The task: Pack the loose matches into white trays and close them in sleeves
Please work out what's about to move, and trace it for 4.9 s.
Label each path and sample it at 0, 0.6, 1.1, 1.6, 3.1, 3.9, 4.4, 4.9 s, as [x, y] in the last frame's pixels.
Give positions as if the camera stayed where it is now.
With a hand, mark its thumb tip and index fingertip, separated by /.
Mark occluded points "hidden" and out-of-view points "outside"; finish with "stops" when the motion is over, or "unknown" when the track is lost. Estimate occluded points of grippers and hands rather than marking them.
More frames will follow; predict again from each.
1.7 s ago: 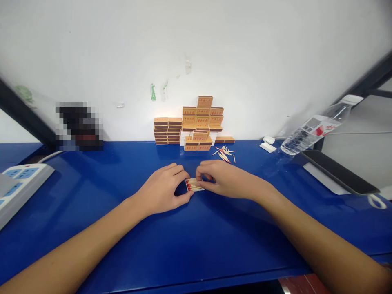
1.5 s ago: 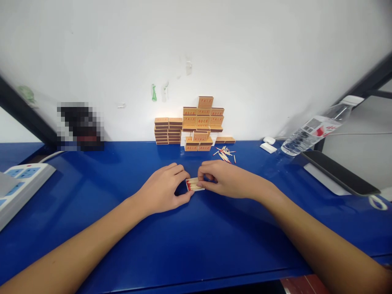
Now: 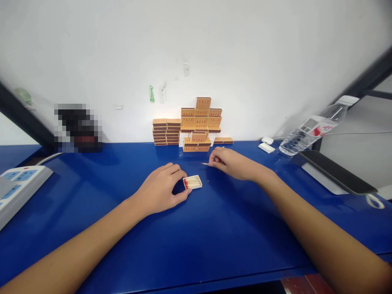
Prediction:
small bunch of matches: [222, 157] [222, 157] [223, 158] [213, 162] hidden hidden hidden hidden
red-tipped match: hidden hidden hidden hidden [215, 163] [209, 164] [193, 181] hidden
right hand: [209, 163]/[211, 167] [229, 148]/[227, 151] [222, 158]/[220, 160] [216, 161]/[218, 163] [217, 155]/[216, 159] [212, 162]/[214, 167] [200, 173]/[198, 179] [200, 173]/[201, 177]

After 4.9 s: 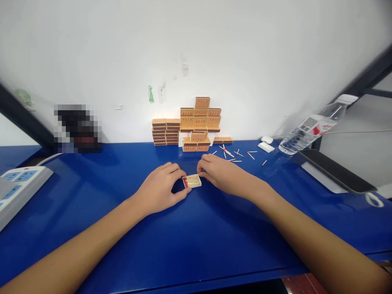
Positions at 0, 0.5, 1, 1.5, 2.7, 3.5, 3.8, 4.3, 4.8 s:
white matchbox tray: [192, 181] [192, 182] [193, 181] [192, 178] [187, 171] [185, 169] [187, 168] [187, 169] hidden
orange matchbox sleeve: [228, 140] [228, 140] [228, 140] [228, 140] [222, 134] [232, 133] [202, 161] [201, 164] [187, 170]
left hand: [189, 188]/[187, 181] [190, 187]/[186, 181] [190, 187]/[187, 180] [189, 185]/[187, 179] [183, 177]/[182, 171] [182, 175]/[181, 169] [182, 175]/[182, 165] [182, 177]/[183, 165] [190, 181]/[186, 163]
right hand: [200, 173]/[200, 176] [200, 177]/[197, 181] [202, 171]/[201, 175] [237, 148]/[236, 151] [215, 138]/[224, 137] [232, 130]/[237, 137] [205, 157]/[214, 166] [202, 162]/[210, 168] [193, 171]/[189, 167]

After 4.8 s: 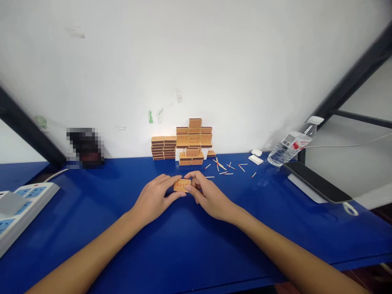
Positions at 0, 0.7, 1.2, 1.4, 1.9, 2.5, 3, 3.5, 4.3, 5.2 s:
orange matchbox sleeve: [182, 185] [158, 135] stops
white matchbox tray: [255, 159] [255, 159] [247, 158] [244, 157] [191, 199] stops
red-tipped match: [210, 177] [210, 177] [210, 177] [210, 177] [210, 177] [210, 177] [210, 177] [210, 177] [207, 177] [190, 200]
left hand: [185, 195]/[182, 177] [158, 139]/[155, 133] [168, 184]/[167, 182] [172, 187]/[172, 183] [184, 206]/[185, 193] stops
right hand: [188, 185]/[185, 182] [211, 164]/[211, 167] unknown

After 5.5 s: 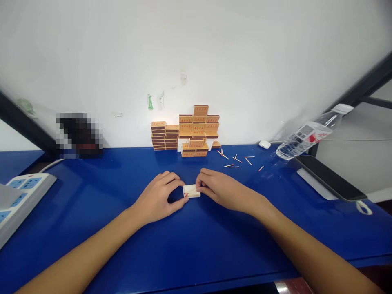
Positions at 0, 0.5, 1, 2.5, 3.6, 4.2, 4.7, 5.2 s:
white matchbox tray: [192, 191] [191, 191] [191, 191] [191, 189] [190, 190] [189, 188] [176, 171] [187, 186]
red-tipped match: [234, 167] [234, 167] [233, 168] [207, 164] [178, 190] [173, 192] [175, 196] hidden
left hand: [187, 198]/[186, 188] [187, 198]/[186, 188] [186, 197]/[187, 187] [188, 197]/[185, 188] [187, 196]/[184, 188] [184, 191]/[181, 186] [172, 176]/[169, 170] [183, 192]/[182, 184]
right hand: [199, 187]/[201, 191] [201, 184]/[201, 188] [233, 171]/[239, 174] [205, 164]/[207, 171] [191, 180]/[190, 183] [186, 184]/[186, 188] [182, 194]/[184, 197] [204, 168]/[204, 170]

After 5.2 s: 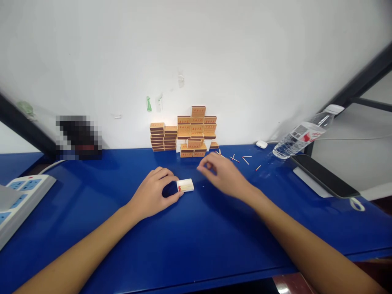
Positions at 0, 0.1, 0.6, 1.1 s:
right hand: [202, 168]/[202, 170] [216, 156]/[216, 158] [222, 152]/[219, 153] [221, 151]/[220, 156]

